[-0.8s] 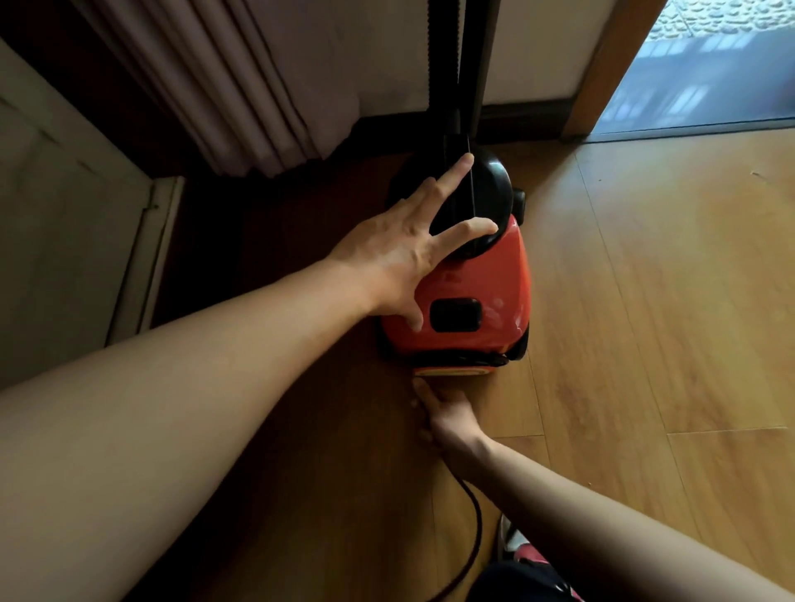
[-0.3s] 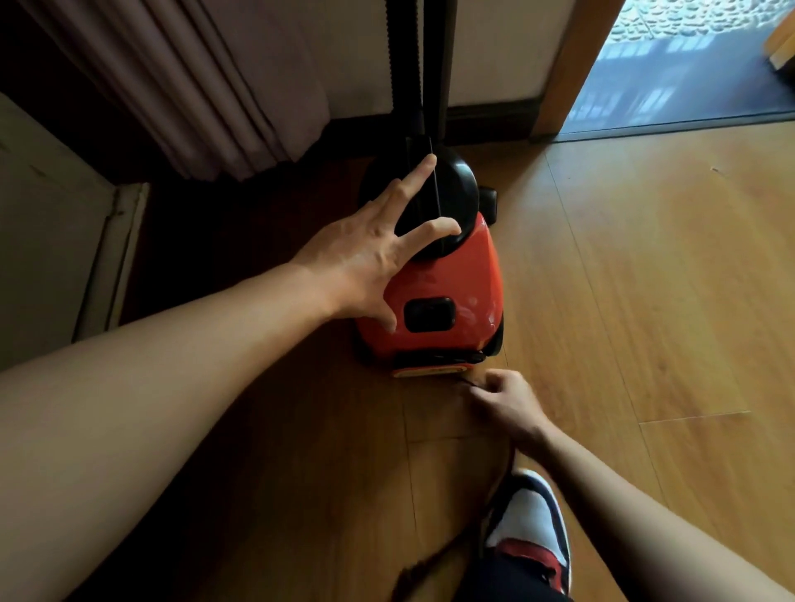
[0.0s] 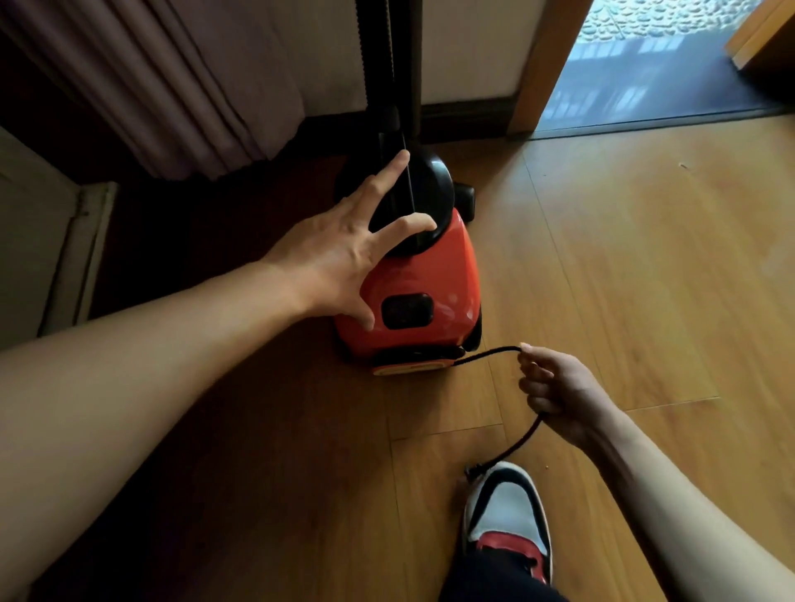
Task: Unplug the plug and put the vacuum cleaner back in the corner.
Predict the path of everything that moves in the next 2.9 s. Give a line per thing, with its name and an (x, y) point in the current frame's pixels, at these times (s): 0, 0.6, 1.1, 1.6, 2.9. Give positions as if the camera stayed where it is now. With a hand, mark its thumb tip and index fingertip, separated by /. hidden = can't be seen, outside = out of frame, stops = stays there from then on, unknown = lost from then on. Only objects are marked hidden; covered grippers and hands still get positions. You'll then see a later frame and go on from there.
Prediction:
black power cord with plug: (538, 420) (441, 454) (360, 448) (396, 445) (456, 358)
left hand: (373, 330)/(436, 223) (370, 329)/(436, 219) (368, 327)/(438, 216) (370, 330)/(438, 221) (377, 331)/(441, 200)
right hand: (519, 351)/(533, 367) (419, 351)/(395, 367) (348, 364)/(329, 379) (360, 374)/(361, 397) (470, 367)/(469, 351)

